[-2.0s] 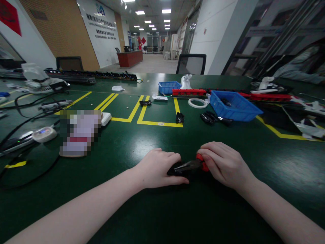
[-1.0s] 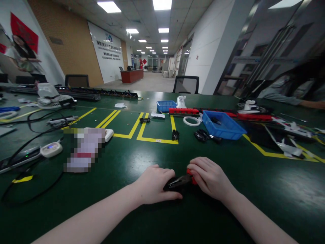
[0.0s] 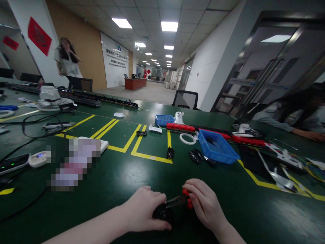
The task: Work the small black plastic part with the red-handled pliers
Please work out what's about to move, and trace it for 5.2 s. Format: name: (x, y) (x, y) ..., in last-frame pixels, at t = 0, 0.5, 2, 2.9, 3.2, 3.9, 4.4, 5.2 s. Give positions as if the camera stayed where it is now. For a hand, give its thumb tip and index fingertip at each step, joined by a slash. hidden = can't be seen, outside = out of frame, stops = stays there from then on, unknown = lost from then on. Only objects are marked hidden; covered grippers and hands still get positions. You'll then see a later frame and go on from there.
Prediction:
red-handled pliers: (185, 199) (182, 203) (179, 206) (178, 207) (179, 206) (181, 203) (179, 206) (178, 207)
left hand: (171, 233)/(161, 210) (170, 226)/(160, 208) (170, 229)/(169, 206) (169, 230)/(168, 207) (168, 229)/(168, 206) (168, 230)/(163, 210) (169, 230)/(165, 208) (169, 230)/(166, 206)
right hand: (192, 192)/(183, 189) (188, 195)/(181, 193) (183, 198)/(179, 197) (182, 198)/(178, 198) (183, 198)/(179, 200) (186, 197)/(180, 195) (182, 198)/(179, 199) (181, 198)/(178, 199)

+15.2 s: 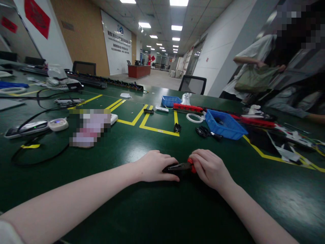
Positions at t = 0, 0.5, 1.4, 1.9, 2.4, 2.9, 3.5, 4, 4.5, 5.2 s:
red-handled pliers: (190, 166) (189, 167) (190, 165) (190, 165) (193, 161) (190, 160) (195, 162) (198, 172) (199, 170) (204, 166)
left hand: (180, 181)/(176, 167) (180, 181)/(176, 167) (180, 182)/(175, 167) (180, 180)/(176, 166) (179, 180)/(177, 166) (180, 181)/(179, 166) (179, 183)/(179, 168) (180, 190)/(180, 172) (180, 190)/(180, 171) (180, 188)/(183, 166)
right hand: (194, 158)/(190, 161) (193, 159)/(189, 161) (193, 158)/(190, 160) (194, 158)/(190, 159) (199, 156)/(193, 156) (191, 152)/(192, 155) (193, 163)/(197, 157) (203, 175)/(200, 172) (200, 174)/(195, 162) (203, 173)/(206, 158)

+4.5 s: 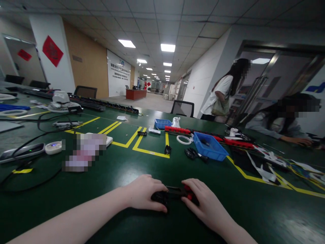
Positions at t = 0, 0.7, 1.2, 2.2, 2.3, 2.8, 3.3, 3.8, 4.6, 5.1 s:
red-handled pliers: (185, 192) (189, 187) (194, 185) (180, 198) stops
left hand: (166, 215)/(168, 194) (166, 212)/(170, 188) (166, 212)/(167, 193) (166, 213)/(160, 195) (167, 213)/(161, 195) (164, 211)/(163, 195) (165, 208)/(168, 191) stops
right hand: (185, 197)/(181, 183) (188, 195)/(191, 179) (199, 188)/(192, 175) (181, 199)/(182, 187) (182, 200)/(182, 188) (183, 201)/(183, 191) (182, 201)/(183, 192) (184, 194)/(186, 191) (186, 193)/(184, 186) (185, 191)/(183, 190)

